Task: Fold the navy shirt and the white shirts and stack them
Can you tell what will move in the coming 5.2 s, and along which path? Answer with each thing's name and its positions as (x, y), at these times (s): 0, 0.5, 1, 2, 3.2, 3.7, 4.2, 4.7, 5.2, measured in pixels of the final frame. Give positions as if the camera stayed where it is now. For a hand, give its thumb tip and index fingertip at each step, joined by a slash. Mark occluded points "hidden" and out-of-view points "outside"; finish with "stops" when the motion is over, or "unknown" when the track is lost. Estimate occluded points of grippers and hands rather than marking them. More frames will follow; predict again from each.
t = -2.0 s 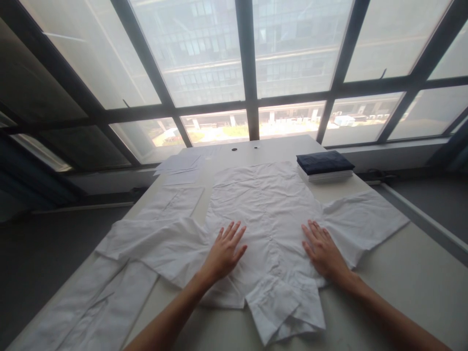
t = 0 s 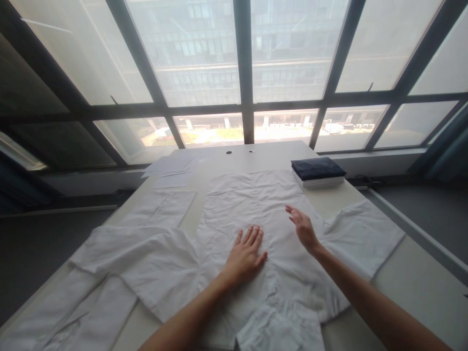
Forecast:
left hand: (266, 253)/(264, 232) (266, 253)/(265, 232) (270, 255)/(277, 240) (253, 216)/(259, 215) (222, 263)/(221, 242) (251, 244)/(250, 226) (264, 228)/(263, 213) stops
right hand: (295, 214)/(286, 206) (275, 244)/(272, 229) (276, 244)/(272, 230) (279, 242)/(272, 230) (287, 260)/(282, 240) (280, 232)/(270, 230) (273, 203)/(263, 208) (276, 186)/(266, 192) (290, 171)/(284, 169)

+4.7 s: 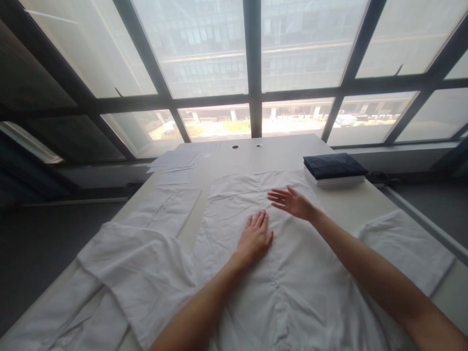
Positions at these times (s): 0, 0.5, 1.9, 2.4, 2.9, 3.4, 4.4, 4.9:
left hand: (273, 232)/(271, 215) (273, 233)/(271, 215) (253, 203)/(262, 202) (215, 173)/(224, 172) (243, 166)/(249, 167) (264, 173)/(270, 177) (285, 161)/(288, 157) (267, 221)/(262, 202)
right hand: (288, 186)/(276, 192) (302, 168)/(296, 166) (282, 196)/(269, 195) (277, 198)/(269, 196) stops

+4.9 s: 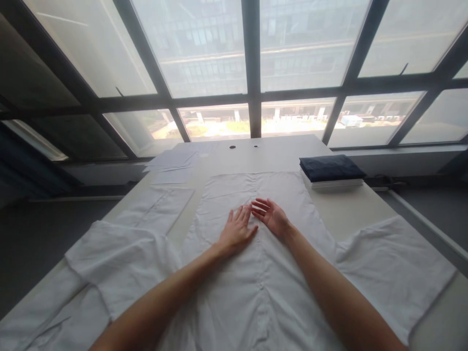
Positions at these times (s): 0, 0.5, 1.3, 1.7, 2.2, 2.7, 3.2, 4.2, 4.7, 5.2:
left hand: (256, 225)/(253, 204) (256, 228)/(253, 210) (254, 217)/(258, 207) (239, 202)/(246, 196) (206, 186)/(212, 180) (206, 180)/(212, 176) (224, 205)/(241, 204) (225, 250)/(241, 249) (200, 243)/(214, 234) (205, 248)/(217, 235)
right hand: (267, 200)/(259, 198) (275, 220)/(262, 221) (282, 210)/(270, 207) (313, 195)/(303, 187) (308, 182)/(299, 176) (301, 177)/(294, 174) (269, 199)/(259, 197) (321, 258)/(308, 249) (344, 256)/(324, 246) (335, 255)/(317, 243)

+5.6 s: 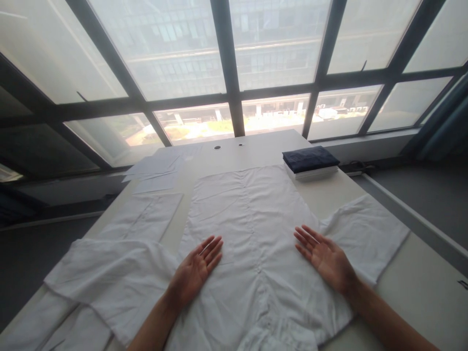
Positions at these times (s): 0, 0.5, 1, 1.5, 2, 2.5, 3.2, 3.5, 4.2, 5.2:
left hand: (204, 248)/(213, 234) (219, 265)/(229, 253) (221, 266)/(229, 251) (222, 266)/(230, 253) (220, 264)/(229, 252) (220, 261)/(230, 252) (219, 260)/(231, 253) (228, 262)/(239, 255) (287, 253)/(287, 235) (200, 203)/(201, 197)
right hand: (318, 234)/(306, 227) (297, 272)/(281, 264) (317, 246)/(312, 237) (378, 216)/(374, 210) (385, 221)/(387, 221) (380, 205)/(381, 205) (350, 222)/(350, 220) (342, 226)/(345, 226) (310, 289)/(291, 265) (336, 228)/(325, 220)

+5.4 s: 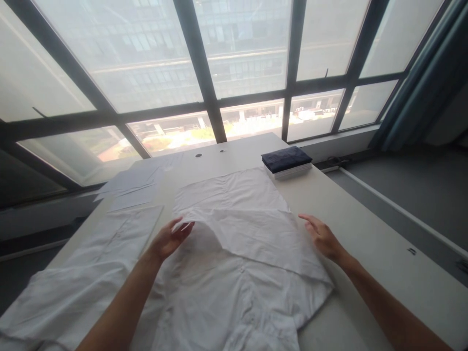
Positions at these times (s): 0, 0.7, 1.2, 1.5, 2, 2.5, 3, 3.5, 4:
left hand: (185, 219)/(187, 216) (189, 196)/(187, 192) (192, 204)/(188, 200) (192, 204)/(188, 200) (190, 200)/(185, 199) (208, 201)/(208, 193) (222, 207)/(217, 197) stops
right hand: (306, 223)/(298, 216) (288, 212)/(285, 210) (290, 221)/(284, 214) (287, 278)/(279, 250) (284, 228)/(282, 214) (284, 230)/(281, 215) (285, 229)/(280, 214) (239, 216)/(227, 222) (296, 199)/(284, 198)

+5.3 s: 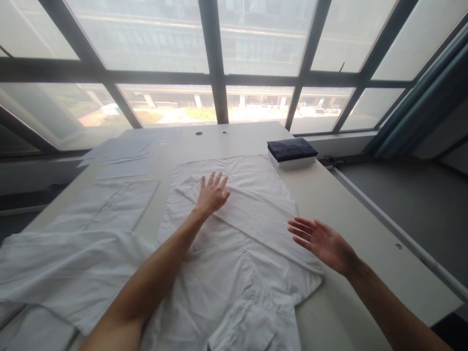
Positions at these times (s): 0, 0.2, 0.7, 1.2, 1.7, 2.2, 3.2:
left hand: (230, 191)/(230, 179) (254, 214)/(259, 198) (232, 198)/(233, 186) (186, 182)/(186, 176) (183, 186)/(180, 188) (182, 186)/(178, 182) (216, 189)/(215, 179)
right hand: (312, 220)/(296, 220) (284, 200)/(271, 199) (287, 197)/(274, 192) (286, 196)/(273, 191) (265, 207)/(260, 205) (252, 236)/(252, 241) (249, 238)/(250, 243)

